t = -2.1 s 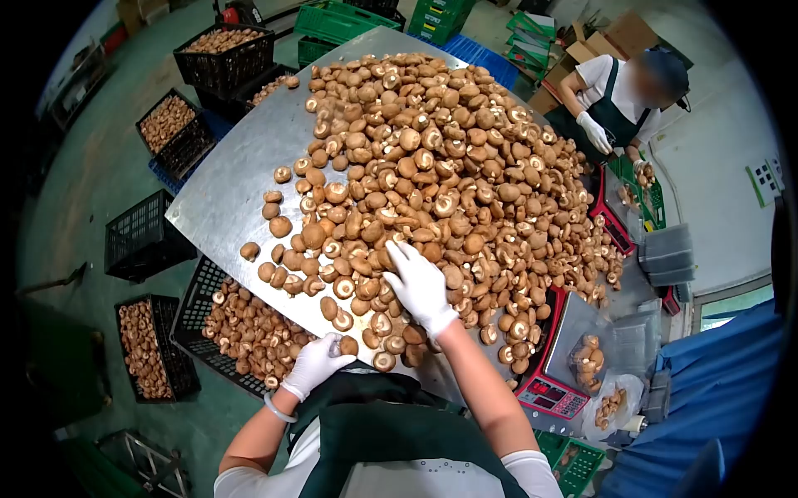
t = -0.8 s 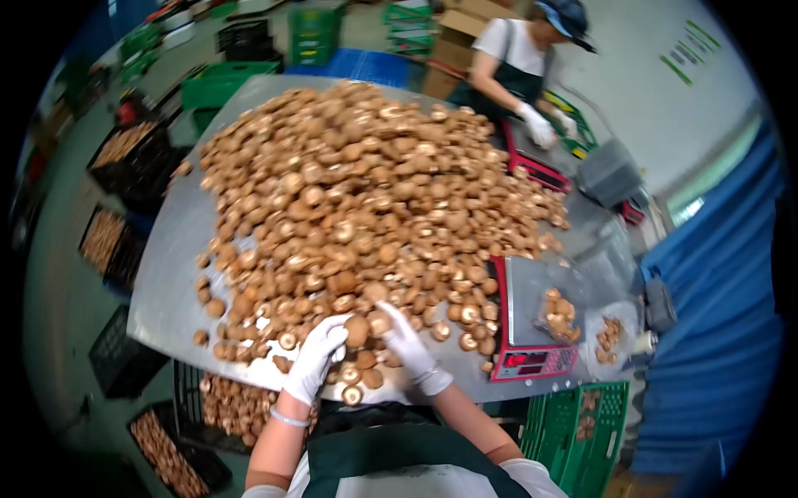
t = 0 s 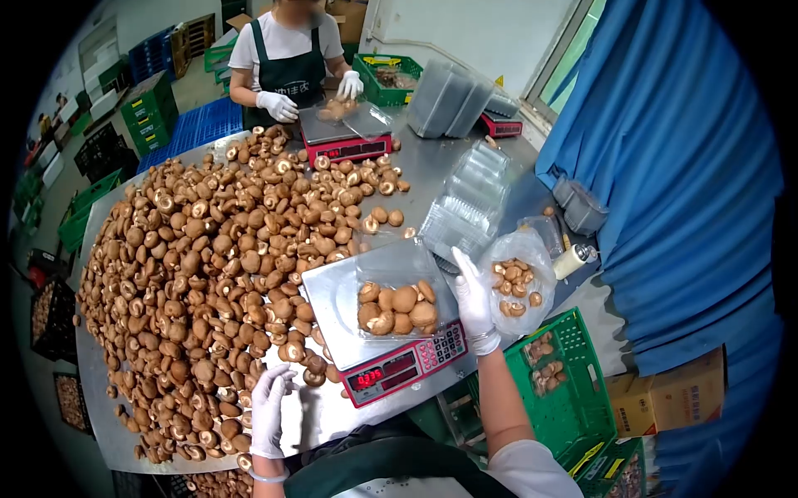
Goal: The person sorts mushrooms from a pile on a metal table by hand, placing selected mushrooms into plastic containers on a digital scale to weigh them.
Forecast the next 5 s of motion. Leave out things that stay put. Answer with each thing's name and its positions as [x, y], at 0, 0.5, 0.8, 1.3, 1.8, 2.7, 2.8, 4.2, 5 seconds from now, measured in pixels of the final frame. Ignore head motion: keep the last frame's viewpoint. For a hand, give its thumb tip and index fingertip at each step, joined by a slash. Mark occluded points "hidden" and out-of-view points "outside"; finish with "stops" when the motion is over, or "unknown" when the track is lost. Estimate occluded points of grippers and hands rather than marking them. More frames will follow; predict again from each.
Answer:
clear plastic clamshell container: [397, 303] [395, 306] [389, 307] [571, 354] hidden hidden hidden hidden hidden
clear plastic clamshell container: hidden hidden hidden hidden hidden [505, 169] [499, 160] [308, 332] [308, 332]
left hand: [282, 376]/[288, 367] [348, 332]/[345, 317] [354, 340]/[351, 336] [448, 358]/[452, 335] unknown
right hand: [455, 277]/[458, 251] [459, 256]/[450, 241] [435, 321]/[431, 329] [596, 370]/[596, 371] unknown

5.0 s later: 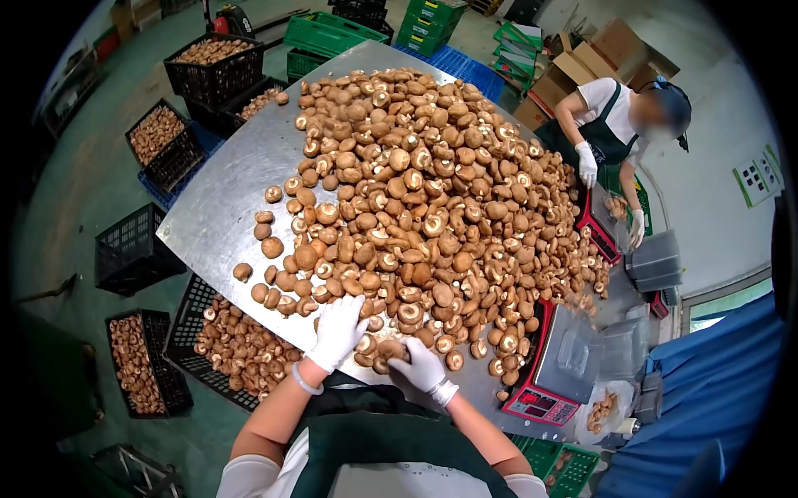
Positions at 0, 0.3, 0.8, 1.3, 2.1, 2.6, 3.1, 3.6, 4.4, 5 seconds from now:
handful of open-capped mushrooms: [380, 352] [311, 351] hidden hidden hidden hidden hidden hidden hidden hidden
left hand: [366, 323]/[359, 298] [303, 357]/[295, 336] [338, 346]/[331, 329] [348, 293]/[348, 270] [257, 324]/[241, 304] [319, 293]/[313, 269] [290, 328]/[275, 296] [323, 332]/[319, 305] [358, 255]/[348, 227] [320, 294]/[314, 276]
right hand: [389, 362]/[397, 342] [343, 364]/[338, 335] [356, 330]/[352, 306] [381, 342]/[379, 326] [359, 366]/[347, 344] [389, 350]/[378, 356] [387, 284]/[389, 248] [450, 323]/[450, 300] [399, 303]/[413, 269] [438, 261]/[428, 260]

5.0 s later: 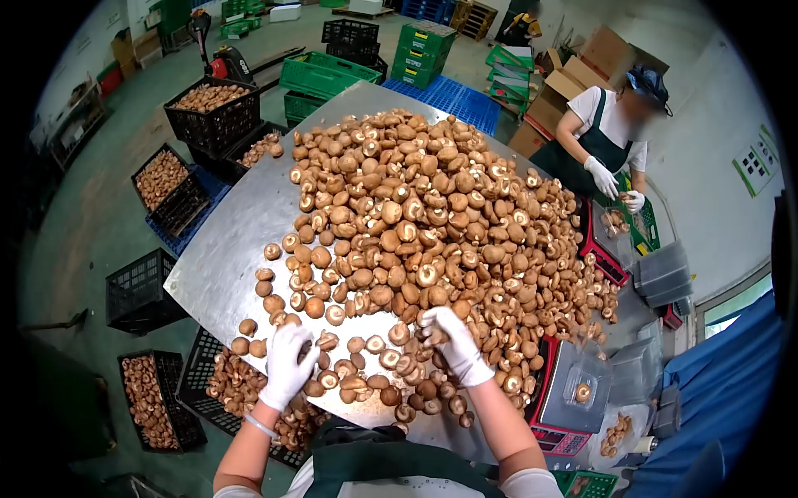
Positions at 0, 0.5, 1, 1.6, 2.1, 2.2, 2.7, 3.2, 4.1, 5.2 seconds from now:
handful of brown mushrooms: hidden hidden hidden hidden hidden hidden [330, 380] [308, 371] [296, 370] [355, 361]
left hand: [319, 351]/[312, 335] [382, 263]/[373, 233] [341, 351]/[333, 322] [311, 386]/[310, 357] [304, 389]/[293, 364] [328, 388]/[316, 357] [341, 397]/[329, 364] [314, 387]/[309, 348] [281, 352]/[306, 359] [360, 362]/[351, 328]
right hand: [431, 317]/[421, 316] [397, 252]/[402, 224] [394, 336]/[388, 299] [353, 340]/[344, 328] [378, 362]/[365, 340] [373, 368]/[357, 348] [411, 356]/[431, 323] [422, 350]/[420, 337] [406, 349]/[402, 331] [411, 356]/[373, 350]

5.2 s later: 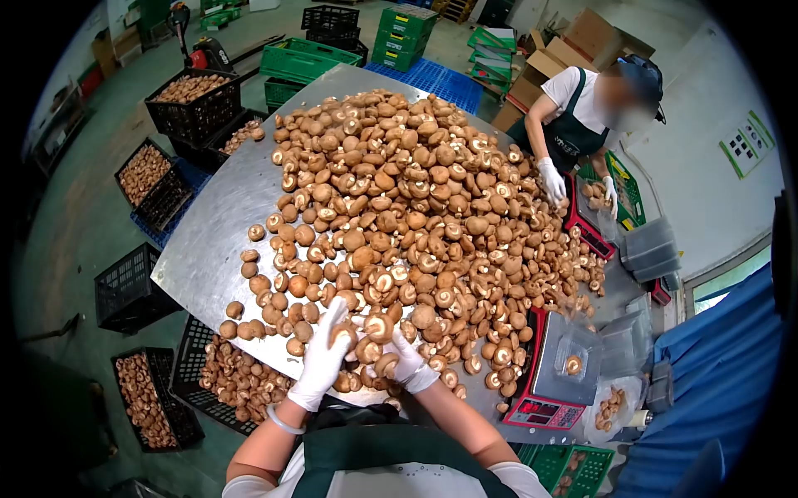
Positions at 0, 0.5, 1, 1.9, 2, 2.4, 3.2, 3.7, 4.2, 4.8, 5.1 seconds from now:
handful of brown mushrooms: [343, 335] [361, 347] [575, 367] stops
bunch of shiitake mushrooms: hidden hidden [369, 371] [369, 371] [369, 371] [323, 368] hidden hidden hidden hidden hidden
bunch of shiitake mushrooms: hidden hidden hidden hidden hidden hidden hidden [280, 335] [302, 334] hidden hidden
left hand: [347, 334]/[336, 301] [377, 370]/[380, 328] [277, 348]/[261, 320] [349, 339]/[346, 311] [347, 338]/[344, 311] [286, 335]/[299, 328] [345, 371]/[342, 352] [236, 341]/[232, 339] [289, 297]/[285, 301] [230, 270]/[230, 260] [290, 190]/[282, 188]
right hand: [398, 327]/[360, 323] [378, 351]/[370, 331] [601, 345]/[607, 342] [425, 313]/[410, 305] [421, 316]/[405, 306] [365, 385]/[356, 349] [363, 401]/[367, 347] [340, 383]/[337, 339] [328, 360]/[331, 307] [413, 281]/[411, 257] [493, 208]/[509, 195]

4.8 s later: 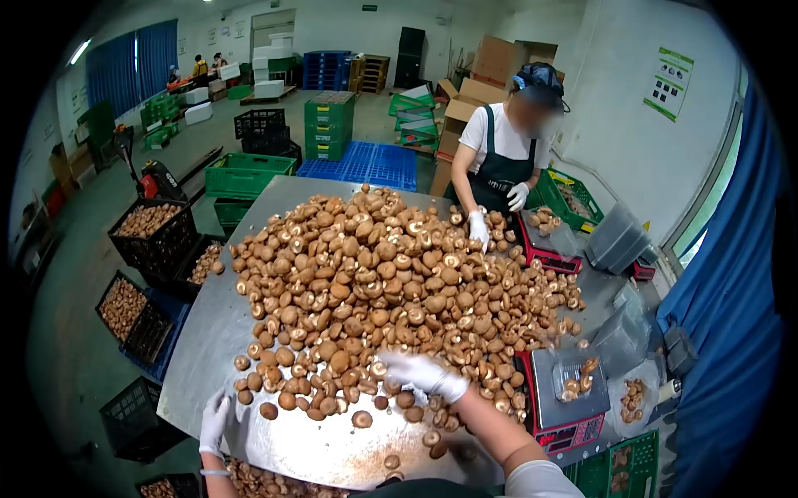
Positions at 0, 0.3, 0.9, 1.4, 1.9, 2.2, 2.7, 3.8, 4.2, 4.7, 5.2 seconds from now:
large brown mushroom: hidden hidden hidden hidden hidden hidden hidden [382, 380] [347, 378] [337, 433] hidden
left hand: [228, 401]/[225, 391] [259, 319]/[253, 317] [311, 310]/[314, 317] [340, 349]/[330, 343] [346, 371]/[321, 355] [345, 373]/[319, 359] [345, 394]/[331, 382] [309, 448]/[297, 439] [301, 439]/[290, 430] [349, 446]/[324, 414] [291, 455]/[296, 443]
right hand: [388, 376]/[381, 355] [445, 281]/[456, 263] [385, 306]/[384, 287] [375, 364]/[376, 332] [370, 382]/[379, 342] [369, 381]/[376, 344] [370, 408]/[371, 368] [396, 405]/[396, 381] [352, 388]/[346, 369] [350, 435]/[342, 421] [349, 370]/[348, 343]

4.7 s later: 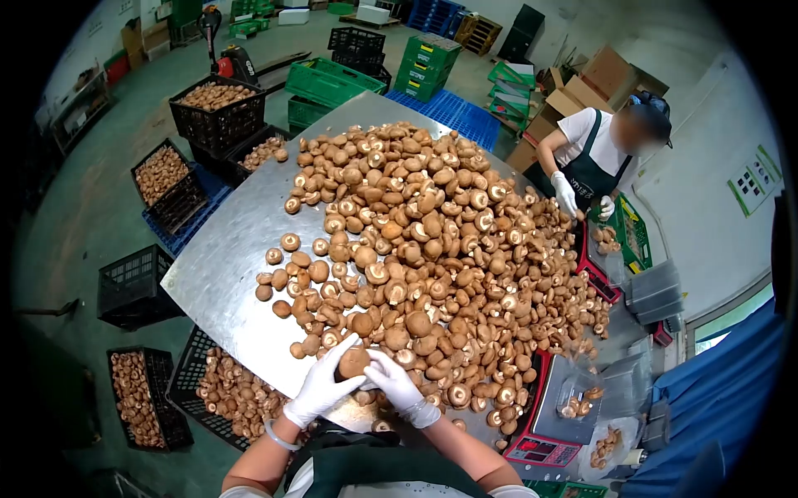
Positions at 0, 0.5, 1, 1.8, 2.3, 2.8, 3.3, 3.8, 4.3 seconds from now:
large brown mushroom: hidden [396, 272] [369, 333] [363, 322] hidden hidden hidden hidden hidden
left hand: [362, 380]/[351, 337] [297, 371]/[306, 359] [361, 342]/[364, 328] [338, 332]/[340, 316] [312, 413]/[307, 411] [340, 385]/[336, 369] [301, 378]/[303, 364] [267, 367]/[262, 354] [309, 358]/[301, 342]
right hand: [366, 369]/[362, 351] [386, 301]/[397, 274] [365, 357]/[374, 322] [374, 332]/[372, 315] [359, 399]/[354, 380] [449, 334]/[444, 326] [371, 372]/[369, 339] [329, 386]/[323, 362] [336, 329]/[334, 310]

